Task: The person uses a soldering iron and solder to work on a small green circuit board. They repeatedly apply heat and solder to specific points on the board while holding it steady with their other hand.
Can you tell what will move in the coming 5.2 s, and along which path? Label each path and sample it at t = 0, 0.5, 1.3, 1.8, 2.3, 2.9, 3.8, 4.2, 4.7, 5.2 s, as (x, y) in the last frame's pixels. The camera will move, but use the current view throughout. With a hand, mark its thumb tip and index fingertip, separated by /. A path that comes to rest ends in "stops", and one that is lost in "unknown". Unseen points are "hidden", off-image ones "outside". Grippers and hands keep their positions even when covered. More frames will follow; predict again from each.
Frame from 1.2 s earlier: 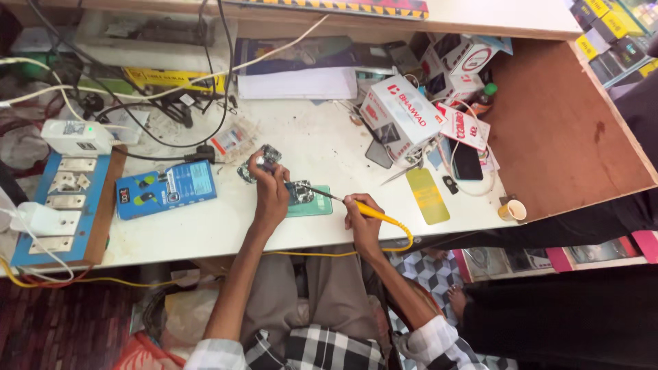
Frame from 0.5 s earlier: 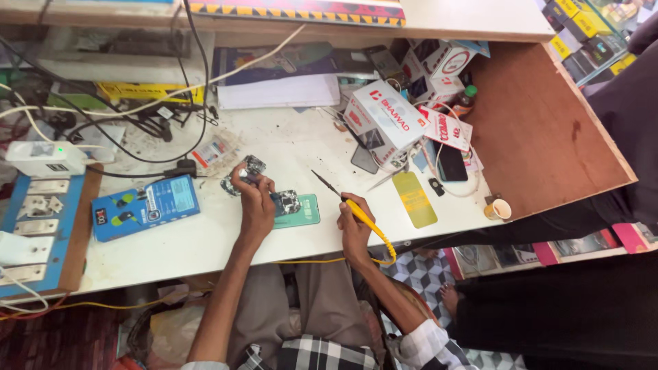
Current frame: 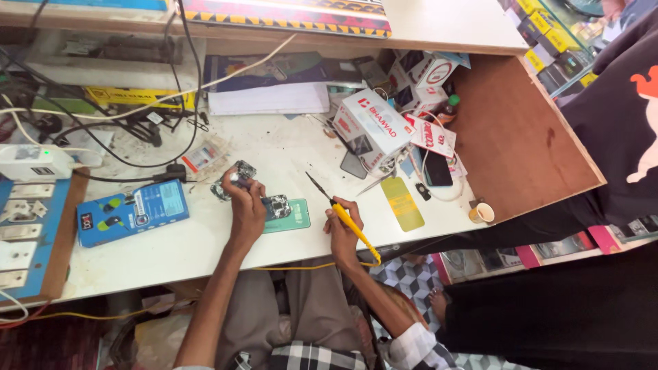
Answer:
yellow soldering iron: (341, 213) (350, 214) (338, 218) (343, 220) (341, 219) (342, 221) (357, 219) (358, 213) (353, 223) (351, 221)
purple solder wire spool: (240, 181) (241, 183) (240, 179) (242, 184) (240, 182) (241, 182) (126, 286) (309, 195) (228, 190) (238, 192)
left hand: (255, 182)/(238, 165) (256, 184)/(243, 168) (257, 186)/(241, 170) (257, 187)/(240, 172) (257, 184)/(238, 169) (256, 183)/(240, 168) (267, 189)/(269, 135) (281, 179)/(276, 121) (246, 187)/(234, 172) (252, 194)/(242, 184)
right hand: (328, 207)/(334, 198) (338, 206)/(341, 207) (326, 218)/(332, 207) (329, 217)/(335, 208) (327, 216)/(332, 210) (330, 211)/(333, 214) (346, 213)/(347, 214) (343, 219)/(344, 223) (341, 213)/(343, 219) (339, 214)/(343, 218)

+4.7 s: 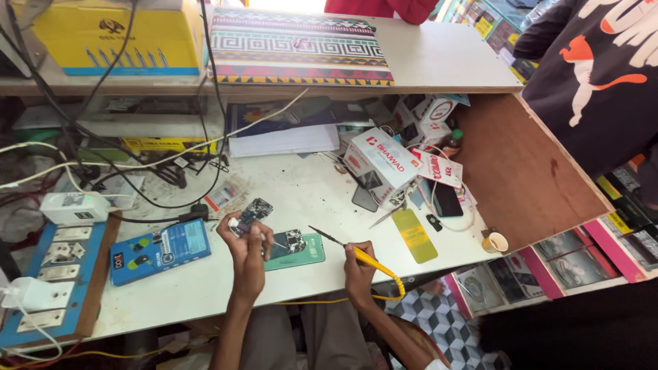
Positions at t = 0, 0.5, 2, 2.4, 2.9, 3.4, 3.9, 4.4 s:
yellow soldering iron: (361, 254) (359, 251) (363, 257) (367, 256) (356, 255) (346, 254) (352, 253) (353, 254)
purple solder wire spool: (240, 227) (249, 227) (251, 223) (248, 226) (248, 220) (258, 217) stops
left hand: (257, 223)/(245, 210) (263, 229)/(253, 219) (263, 220)/(252, 211) (262, 220)/(252, 211) (258, 218)/(251, 208) (270, 220)/(261, 209) (267, 220)/(258, 209) (265, 223)/(251, 209)
right hand: (349, 244)/(351, 250) (347, 245)/(350, 249) (351, 245)/(353, 255) (356, 243)/(358, 253) (344, 243)/(344, 254) (331, 246)/(334, 256) stops

